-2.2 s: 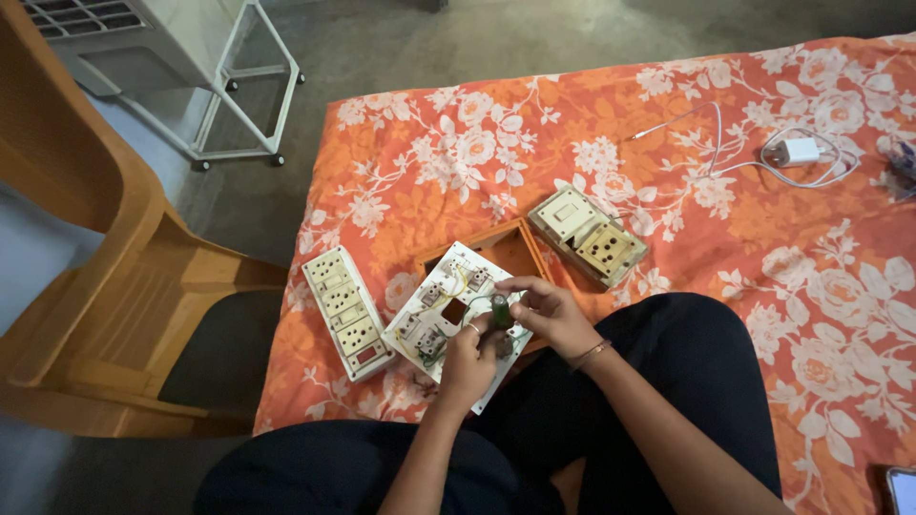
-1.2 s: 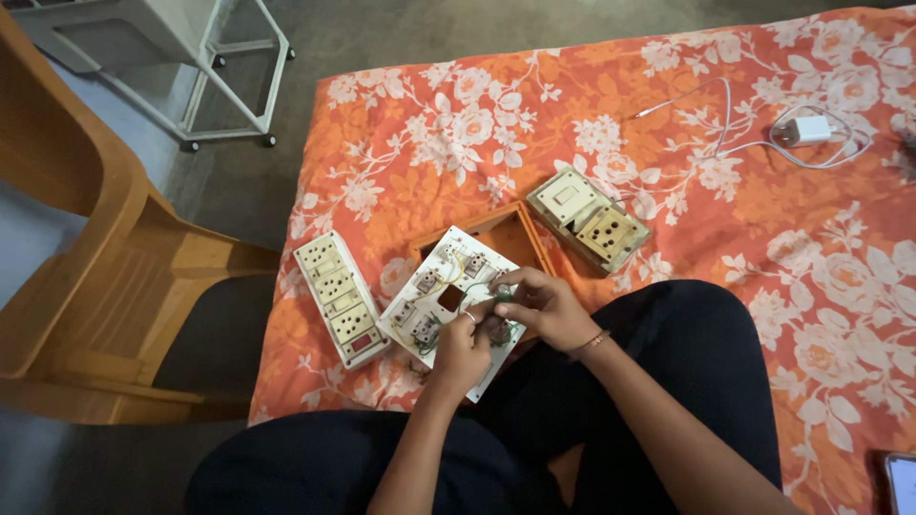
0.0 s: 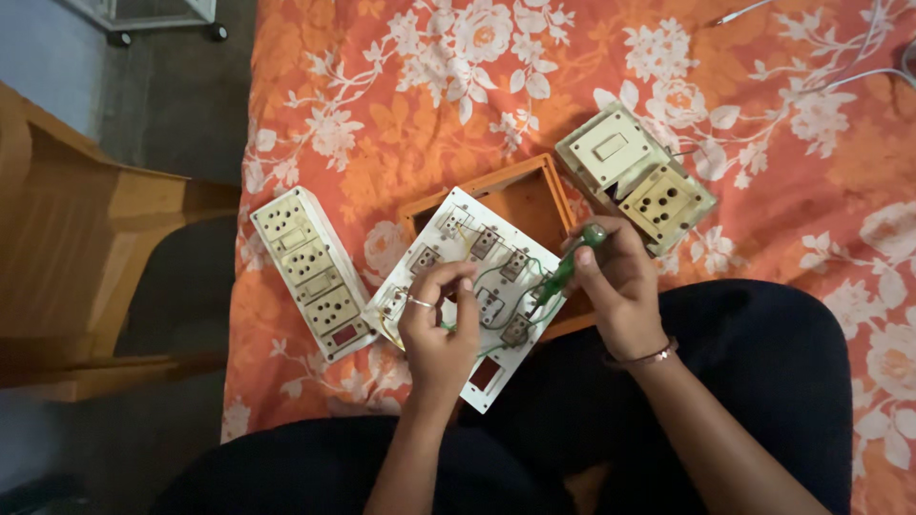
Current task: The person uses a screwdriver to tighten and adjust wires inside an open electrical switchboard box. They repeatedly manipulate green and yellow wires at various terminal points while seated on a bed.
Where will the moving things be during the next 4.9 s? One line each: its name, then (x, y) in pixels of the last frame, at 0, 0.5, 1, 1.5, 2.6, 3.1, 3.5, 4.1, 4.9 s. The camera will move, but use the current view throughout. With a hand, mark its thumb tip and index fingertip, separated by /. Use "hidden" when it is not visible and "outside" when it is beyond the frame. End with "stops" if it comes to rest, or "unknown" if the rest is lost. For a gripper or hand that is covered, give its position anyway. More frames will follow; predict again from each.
green-handled screwdriver: (565, 267) (559, 276) (556, 280) (541, 293) (519, 315) (518, 311) (582, 281) (606, 282) hidden
white wired switchboard panel: (469, 293) (469, 293) (469, 293) (469, 293) (457, 304) (459, 309) (472, 348) (471, 307) (476, 300)
left hand: (466, 282)/(469, 266) (346, 275)/(336, 266) (416, 285)/(413, 265) (408, 307)/(405, 292) (516, 330)/(509, 310) (509, 335)/(515, 311) (470, 356)/(453, 316) (390, 328)/(373, 316) (403, 339)/(397, 302)
right hand: (581, 250)/(578, 233) (575, 250)/(569, 236) (573, 253)/(568, 239) (540, 293)/(542, 269) (508, 334)/(517, 297) (520, 326)/(516, 295) (604, 263)/(616, 248) (609, 227)/(586, 245) (588, 240)/(576, 258)

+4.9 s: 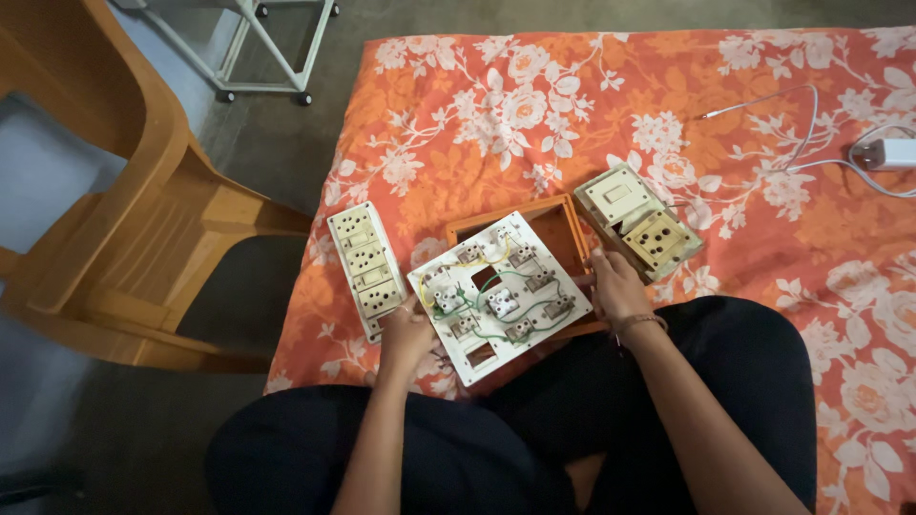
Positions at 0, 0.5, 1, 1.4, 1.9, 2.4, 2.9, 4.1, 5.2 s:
green-handled screwdriver: hidden hidden (632, 255) (626, 232) (616, 235) (599, 230) (605, 241) (604, 288) (623, 306)
white wired switchboard panel: (499, 296) (487, 299) (485, 281) stops
left hand: (435, 315)/(433, 288) (428, 300)/(413, 278) (415, 282)/(402, 264) (413, 273)/(400, 255) (415, 270)/(405, 254) (420, 273)/(414, 260) (435, 288)/(430, 274) (429, 283)/(418, 271) (481, 328)/(440, 300)
right hand: (597, 251)/(586, 268) (576, 269)/(574, 283) (673, 227)/(650, 225) (677, 230)/(659, 224) (668, 229)/(644, 225) (642, 224)/(626, 218) (649, 226)/(639, 226) (641, 277)/(648, 255) (664, 273)/(652, 257)

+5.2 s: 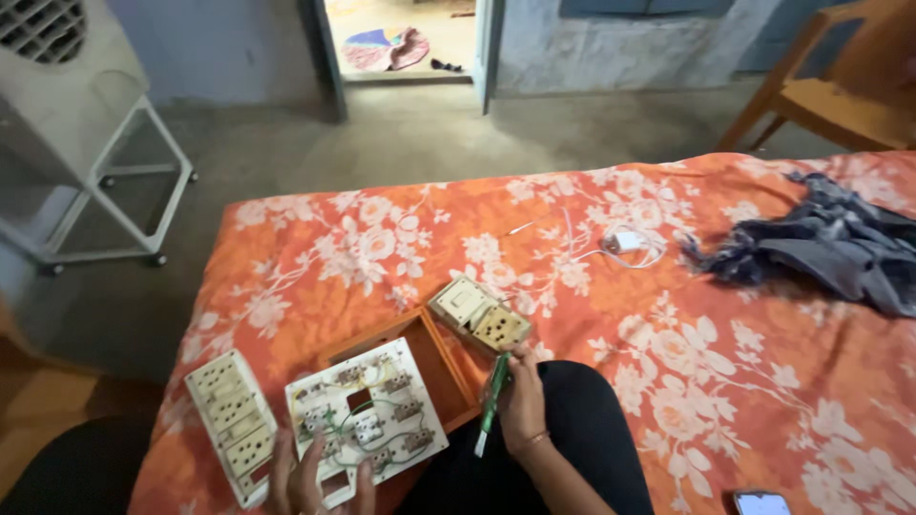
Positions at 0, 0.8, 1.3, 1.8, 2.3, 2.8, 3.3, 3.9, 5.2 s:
green-handled screwdriver: (492, 398) (484, 380) (454, 345) (479, 371) (498, 362) (471, 335) (448, 328) (432, 325) (399, 341)
left hand: (362, 453)/(316, 436) (387, 389)/(362, 362) unknown
right hand: (515, 360)/(504, 349) (491, 357)/(481, 349) (482, 325)/(473, 317) (485, 349)/(477, 344) (524, 340)/(518, 331) (490, 334)/(497, 316) (469, 323)/(476, 305) (451, 319)/(459, 298) (412, 353)/(395, 339)

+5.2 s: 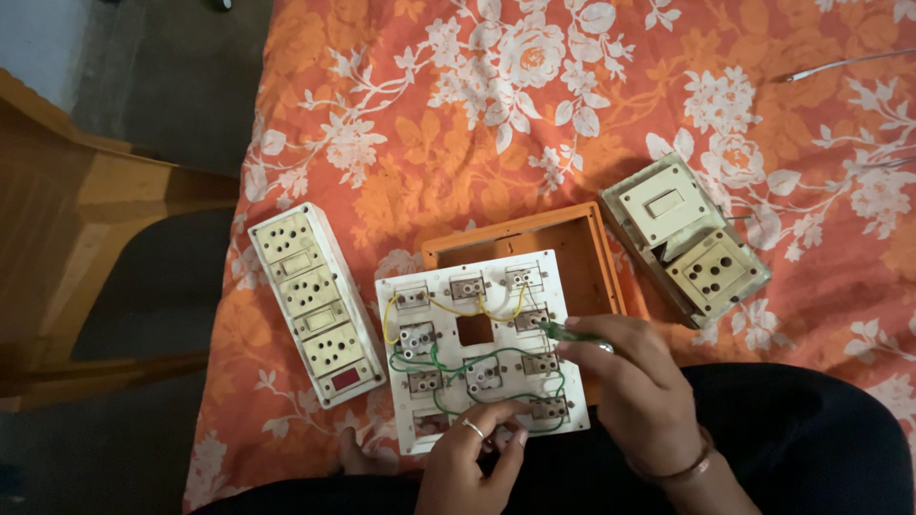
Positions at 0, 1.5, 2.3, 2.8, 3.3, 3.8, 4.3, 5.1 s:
green-handled screwdriver: (568, 335) (570, 326) (736, 319) (697, 316) (681, 316) (673, 309) (544, 392) (491, 385)
left hand: (520, 435)/(524, 406) (528, 448)/(520, 420) (433, 470)/(426, 437) (373, 421)/(363, 393) (404, 428)/(394, 400) (421, 429)/(408, 402) (453, 436)/(448, 404) (474, 407)/(474, 381)
right hand: (586, 356)/(566, 341) (581, 329)/(590, 296) (804, 320)/(797, 317) (772, 312)/(764, 314) (752, 306)/(752, 308) (744, 310)/(744, 307) (565, 397)/(575, 365) (491, 389)/(497, 349)

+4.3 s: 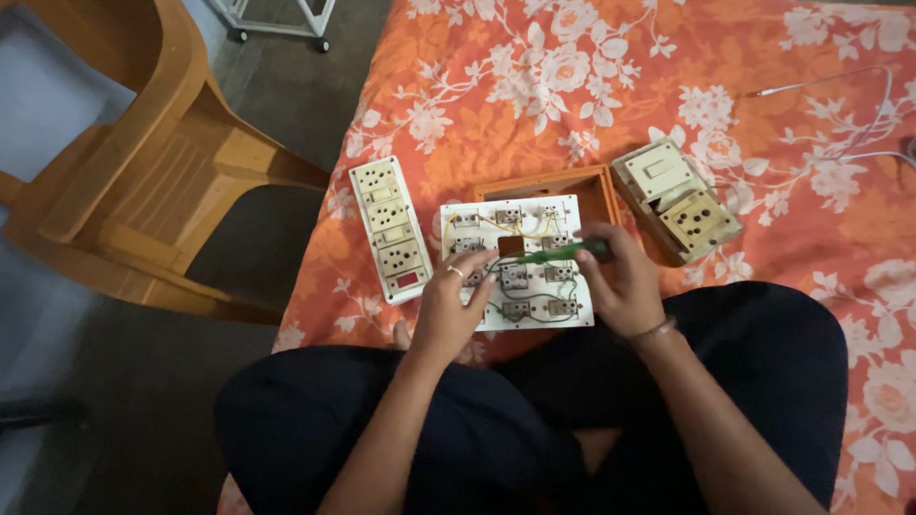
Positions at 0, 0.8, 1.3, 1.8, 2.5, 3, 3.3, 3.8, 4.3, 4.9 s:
green-handled screwdriver: (561, 253) (525, 232) (522, 230) (521, 233) stops
left hand: (492, 278)/(492, 252) (509, 263)/(512, 243) (504, 260)/(505, 243) (507, 261)/(509, 243) (508, 263)/(507, 244) (502, 266)/(505, 244) stops
right hand: (576, 255)/(585, 233) (525, 236)/(532, 205) (524, 237)/(530, 206) (519, 244)/(520, 213) (502, 251)/(525, 217) (507, 257)/(512, 219) (510, 257)/(510, 224) (498, 255)/(512, 218) (506, 248)/(515, 217) (512, 254)/(513, 221)

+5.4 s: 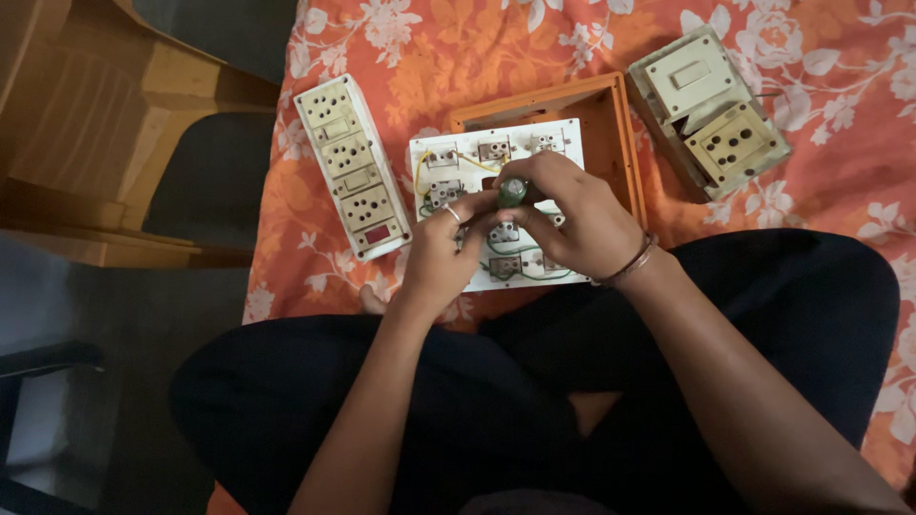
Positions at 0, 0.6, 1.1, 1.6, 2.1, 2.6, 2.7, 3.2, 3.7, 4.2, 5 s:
left hand: (491, 219)/(499, 194) (489, 221)/(503, 195) (487, 220)/(499, 197) (492, 228)/(500, 198) (490, 225)/(497, 200) (500, 219)/(498, 199) (498, 219)/(503, 198) (503, 221)/(495, 190) (508, 230)/(499, 200) (509, 228)/(500, 201) (504, 223)/(496, 199)

